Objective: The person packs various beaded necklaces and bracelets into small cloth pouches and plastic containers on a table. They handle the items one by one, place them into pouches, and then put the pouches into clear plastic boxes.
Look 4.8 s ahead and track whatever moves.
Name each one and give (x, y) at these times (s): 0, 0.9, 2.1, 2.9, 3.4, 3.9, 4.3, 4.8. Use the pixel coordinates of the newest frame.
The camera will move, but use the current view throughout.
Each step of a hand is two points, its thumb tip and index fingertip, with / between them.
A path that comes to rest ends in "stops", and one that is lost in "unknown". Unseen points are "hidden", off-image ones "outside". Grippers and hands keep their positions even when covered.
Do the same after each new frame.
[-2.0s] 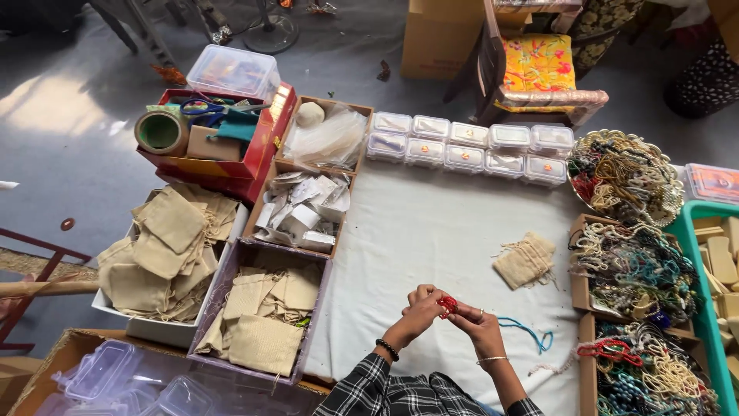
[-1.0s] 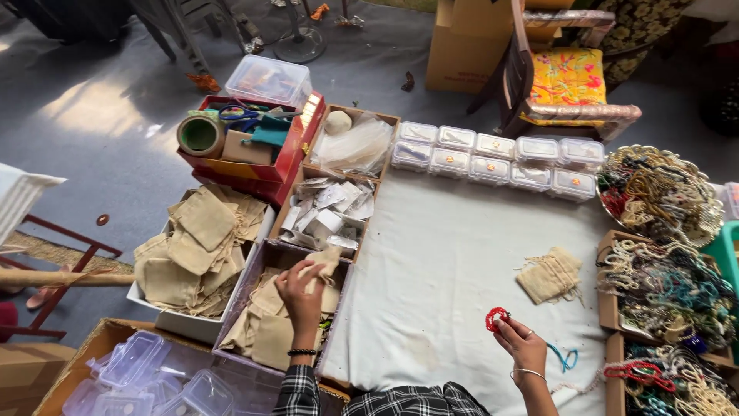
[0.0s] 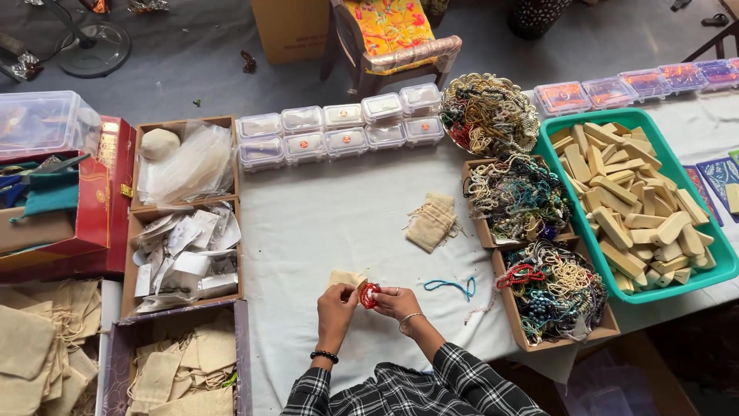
turquoise beaded necklace: (450, 287) (450, 287) (450, 287) (415, 310) (386, 318) (367, 312) (364, 319) (382, 324)
beige drawstring pouch: (345, 283) (359, 291) (433, 239) (422, 248) stops
beige drawstring pouch: hidden hidden hidden (296, 282) (325, 283) stops
left hand: (358, 292)/(355, 292) (368, 298)/(366, 295) (222, 323)/(212, 318) (313, 300)/(298, 288) (394, 312)/(392, 310) (329, 292)/(335, 295) (328, 299)/(336, 297) (359, 310)/(363, 291)
right hand: (375, 295)/(373, 293) (374, 298)/(375, 294) (442, 240)/(446, 239) (435, 300)/(432, 294) (408, 294)/(408, 289) (403, 299)/(402, 298) (394, 315)/(397, 313) (400, 298)/(385, 288)

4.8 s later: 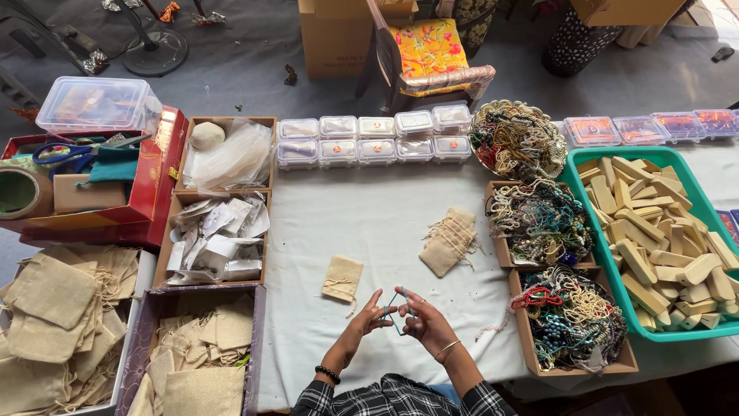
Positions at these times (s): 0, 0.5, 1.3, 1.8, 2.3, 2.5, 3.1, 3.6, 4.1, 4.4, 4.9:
turquoise beaded necklace: (397, 312) (384, 307) (392, 314) (390, 320) (405, 314) (419, 309) (383, 308) (378, 300) (382, 296) (382, 300) (382, 306)
beige drawstring pouch: (342, 278) (342, 278) (342, 278) (342, 278) (342, 278) (343, 276) (345, 276) (358, 288) (371, 297) (378, 296) (388, 309)
left hand: (373, 305)/(378, 290) (323, 295)/(346, 275) (364, 304)/(370, 285) (361, 305)/(372, 281) (357, 307)/(355, 288) (336, 304)/(338, 287) (335, 295)/(337, 290) (365, 301)/(365, 302) (377, 302)/(376, 304) (378, 302)/(377, 304) (374, 307)/(374, 308)
right hand: (413, 299)/(399, 289) (420, 297)/(401, 301) (386, 325)/(390, 285) (398, 339)/(388, 292) (405, 316)/(410, 300) (417, 312)/(416, 300) (395, 305)/(389, 298) (388, 297)/(385, 291) (383, 297)/(382, 287) (387, 303)/(387, 288) (399, 321)/(385, 298)

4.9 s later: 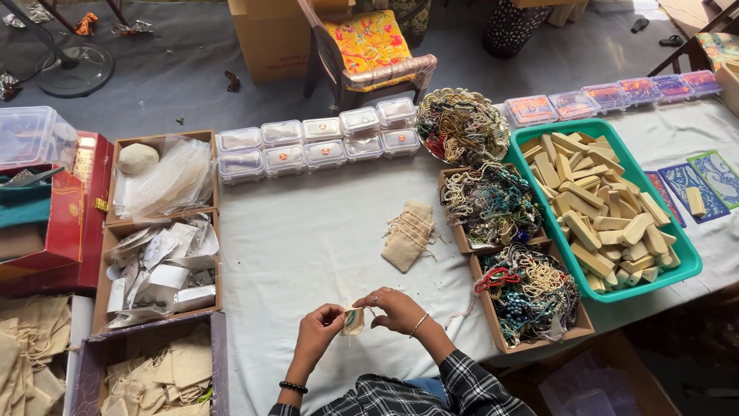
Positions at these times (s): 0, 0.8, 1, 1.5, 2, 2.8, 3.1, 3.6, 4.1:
beige drawstring pouch: (353, 321) (400, 252) stops
long cream beaded necklace: hidden hidden hidden (372, 310) (342, 338) (331, 329) stops
thin white beaded strand: hidden hidden hidden (374, 311) (396, 301) (424, 299) (424, 298) (392, 333) (362, 318)
left hand: (345, 316)/(346, 316) (327, 361)/(328, 359) (325, 348)/(323, 345) (374, 339)/(345, 302) (330, 317)/(326, 309) (326, 329)/(334, 336) (270, 336)/(267, 332) (297, 330)/(307, 329) (354, 302)/(360, 297)
right hand: (371, 326)/(355, 305) (458, 221)/(448, 206) (462, 230)/(456, 224) (390, 312)/(377, 302) (423, 299)/(421, 292) (430, 296)/(426, 288) (434, 298)/(428, 295) (402, 323)/(395, 319) (384, 324)/(378, 321)

